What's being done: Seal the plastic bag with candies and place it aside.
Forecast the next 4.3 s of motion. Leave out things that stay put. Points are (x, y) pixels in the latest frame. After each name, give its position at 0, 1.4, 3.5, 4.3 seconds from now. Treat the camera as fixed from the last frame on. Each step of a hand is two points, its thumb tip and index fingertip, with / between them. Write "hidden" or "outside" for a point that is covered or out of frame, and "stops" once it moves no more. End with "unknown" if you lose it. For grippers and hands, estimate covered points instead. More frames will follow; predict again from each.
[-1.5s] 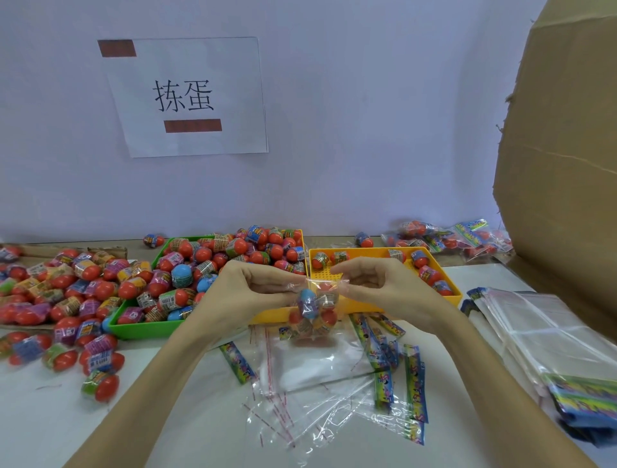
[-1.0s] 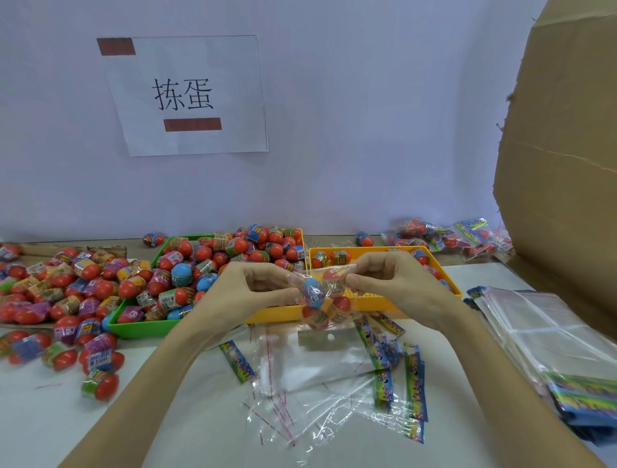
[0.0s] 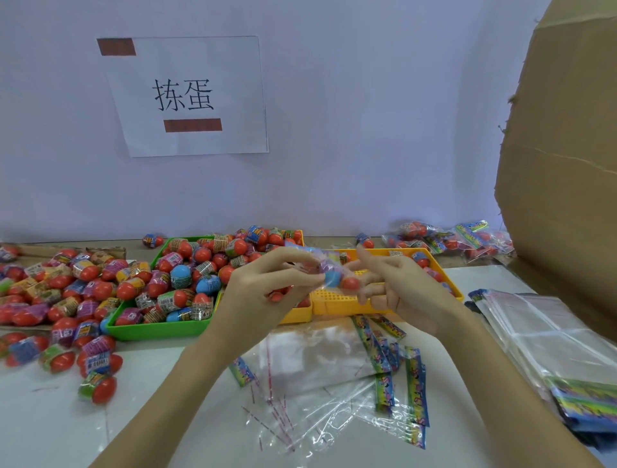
clear bag of egg candies including a light-blue egg: (333, 275) (296, 257) (322, 249) (443, 219)
left hand: (310, 280)/(317, 274) (263, 250)/(267, 249) (303, 280)/(302, 254) (297, 283)/(309, 281)
right hand: (359, 246)/(339, 269) (331, 271)/(323, 295) (345, 265)/(345, 265) (433, 239)/(440, 233)

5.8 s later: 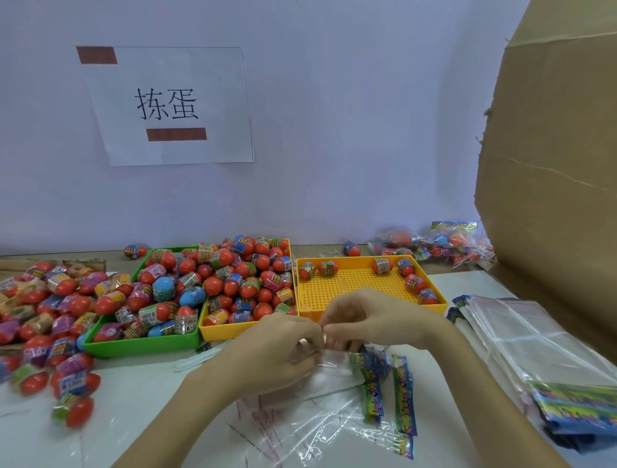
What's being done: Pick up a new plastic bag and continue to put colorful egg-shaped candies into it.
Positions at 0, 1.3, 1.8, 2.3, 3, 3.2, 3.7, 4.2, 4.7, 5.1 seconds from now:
clear plastic bag with colorful header: (313, 365) (300, 280) (284, 284) (267, 278) (291, 332) (291, 332) (277, 352) (291, 328) (288, 343) (281, 337)
left hand: (322, 351)/(325, 348) (298, 278)/(286, 260) (342, 340)/(323, 266) (264, 258)/(277, 262) (311, 298)/(319, 299) (309, 297)/(315, 301) (313, 323)/(316, 331) (299, 284)/(295, 289) (308, 302)/(308, 310) (316, 313)/(280, 315)
right hand: (324, 328)/(321, 331) (328, 268)/(318, 280) (317, 282)/(309, 290) (317, 305)/(311, 304) (321, 285)/(318, 280) (322, 287)/(317, 285) (371, 248)/(354, 258) (339, 243)/(314, 261) (302, 287)/(301, 271) (322, 280)/(314, 286)

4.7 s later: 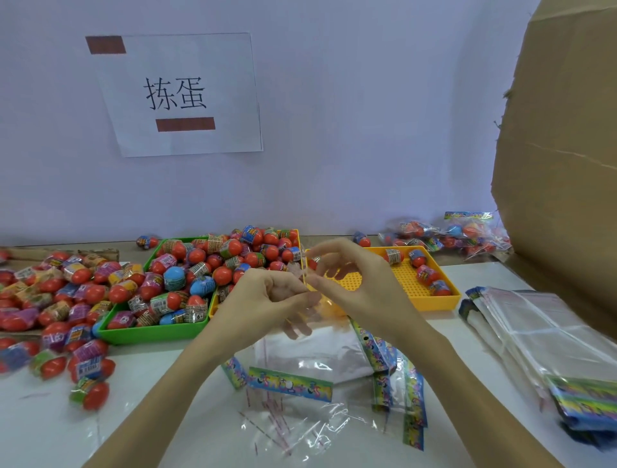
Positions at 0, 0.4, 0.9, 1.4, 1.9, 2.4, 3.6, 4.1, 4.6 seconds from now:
clear plastic bag with colorful header: (297, 333) (289, 327) (293, 308) (287, 285) (304, 291) (300, 294) (302, 284) (310, 288) (305, 289)
red egg candy with purple wrapper: (427, 275) (427, 275) (427, 275) (427, 275) (427, 275) (427, 275) (427, 275) (392, 256) (363, 241)
left hand: (317, 292)/(316, 301) (324, 303)/(288, 305) (322, 311)/(307, 278) (305, 285)/(321, 253) (327, 300)/(307, 239) (333, 314)/(302, 241) (313, 291)/(302, 257) (331, 302)/(313, 252) (318, 302)/(309, 246)
right hand: (311, 278)/(309, 261) (331, 270)/(323, 277) (317, 284)/(309, 282) (334, 272)/(307, 277) (320, 269)/(312, 272) (316, 280)/(306, 285) (344, 242)/(318, 264) (410, 276)/(407, 283) (372, 230)/(359, 227)

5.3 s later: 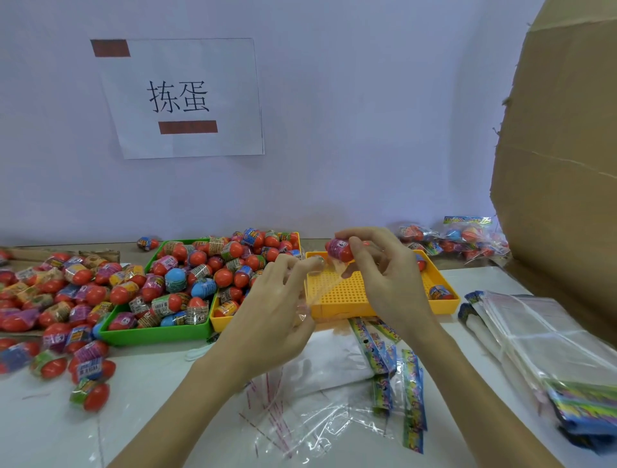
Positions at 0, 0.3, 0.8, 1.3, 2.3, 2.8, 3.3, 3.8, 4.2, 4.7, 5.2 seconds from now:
clear plastic bag with colorful header: (307, 294) (303, 298) (301, 303) (297, 308) (300, 290) (308, 291) (314, 303) (310, 310) (288, 299) (284, 300) (282, 302)
red egg candy with purple wrapper: (340, 250) (330, 269) (315, 286) hidden hidden hidden hidden hidden hidden hidden hidden
red egg candy with brown and white wrapper: (392, 261) (392, 261) (392, 261) (392, 261) (392, 261) (392, 261) (387, 274) (349, 258) (331, 285) (307, 287) hidden
left hand: (310, 308)/(323, 265) (309, 313)/(318, 277) (314, 314)/(310, 287) (312, 315)/(307, 285) (318, 293)/(306, 268) (328, 297)/(315, 264) (333, 305)/(323, 274) (330, 307)/(324, 276) (328, 303)/(308, 262) (323, 301)/(301, 263) (302, 307)/(297, 270)
right hand: (355, 241)/(341, 240) (343, 252)/(333, 256) (325, 268)/(321, 271) (307, 307)/(301, 295) (369, 250)/(361, 251) (369, 267)/(380, 266) (373, 271)/(368, 265) (344, 254)/(338, 255) (327, 291)/(334, 273) (316, 283)/(319, 271) (293, 308)/(293, 298)

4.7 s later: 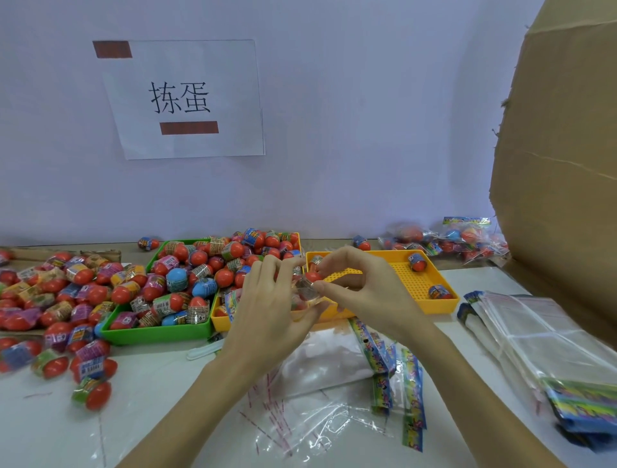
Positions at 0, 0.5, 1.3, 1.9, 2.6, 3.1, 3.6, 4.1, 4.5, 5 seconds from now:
clear plastic bag with colorful header: (284, 299) (283, 302) (296, 296) (299, 302) (287, 337) (281, 334) (275, 329) (309, 313) (315, 319) (309, 282)
red egg candy with purple wrapper: hidden hidden hidden hidden hidden (272, 345) (273, 338) (312, 318) (320, 327) (320, 297)
red egg candy with brown and white wrapper: (308, 286) hidden hidden hidden hidden (299, 334) (297, 325) (331, 300) (335, 301) (320, 270)
red egg candy with blue wrapper: (439, 292) (439, 292) (439, 292) (393, 282) (340, 270) (300, 276) (282, 303) (306, 287) (306, 297) (293, 285)
left hand: (324, 300)/(301, 263) (303, 307)/(297, 270) (326, 296)/(307, 277) (334, 307)/(311, 269) (327, 328)/(321, 273) (284, 295)/(302, 265) (273, 281)/(288, 256) (317, 282)/(321, 275) (318, 305)/(320, 276) (314, 287)/(302, 262)
right hand: (316, 283)/(319, 271) (294, 307)/(293, 298) (338, 253)/(327, 266) (415, 281)/(421, 290) (343, 259)/(334, 253) (298, 282)/(306, 275) (292, 309)/(302, 288) (317, 273)/(329, 276) (320, 279)/(326, 277) (356, 256)/(344, 252)

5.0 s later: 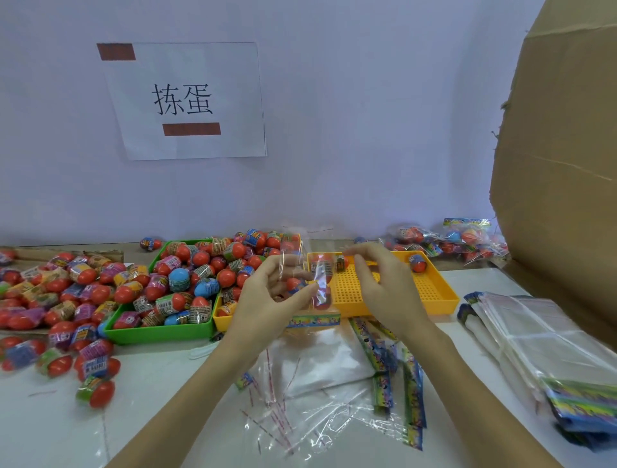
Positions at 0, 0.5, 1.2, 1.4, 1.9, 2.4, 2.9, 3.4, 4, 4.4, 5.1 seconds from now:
clear plastic bag with colorful header: (310, 283) (309, 285) (312, 287) (313, 285) (315, 288) (313, 297) (313, 295) (309, 290) (314, 305) (318, 326) (322, 336)
red egg candy with purple wrapper: (321, 297) (319, 300) (321, 303) (321, 302) (322, 306) (325, 309) (325, 306) (325, 301) (332, 317) (332, 340) (336, 348)
red egg candy with brown and white wrapper: (322, 270) (320, 274) (323, 276) (323, 276) (330, 282) (326, 281) (322, 280) (318, 280) (321, 293) (329, 318) (332, 323)
red egg candy with blue wrapper: (295, 285) (295, 287) (297, 288) (298, 287) (301, 293) (304, 297) (307, 309) (304, 306) (309, 323) (310, 339) (312, 348)
red egg candy with dark green wrapper: (340, 262) (340, 262) (341, 269) (347, 270) (349, 236) (324, 271) (307, 276) (296, 284) (300, 294) (308, 311) (310, 322)
left hand: (315, 287)/(303, 262) (314, 286)/(304, 260) (316, 288)/(310, 263) (316, 289)/(308, 263) (319, 297)/(313, 263) (323, 298)/(317, 258) (316, 276)/(318, 264) (304, 269)/(302, 269) (292, 267)/(297, 264) (307, 276)/(320, 269) (315, 285)/(327, 275)
right hand: (357, 257)/(345, 253) (329, 276)/(329, 267) (331, 272)/(333, 261) (333, 277)/(333, 273) (349, 240)/(351, 226) (324, 263)/(316, 252) (321, 263)/(314, 264) (321, 265)/(318, 263) (335, 259)/(338, 250) (311, 275)/(308, 262) (316, 275)/(315, 270)

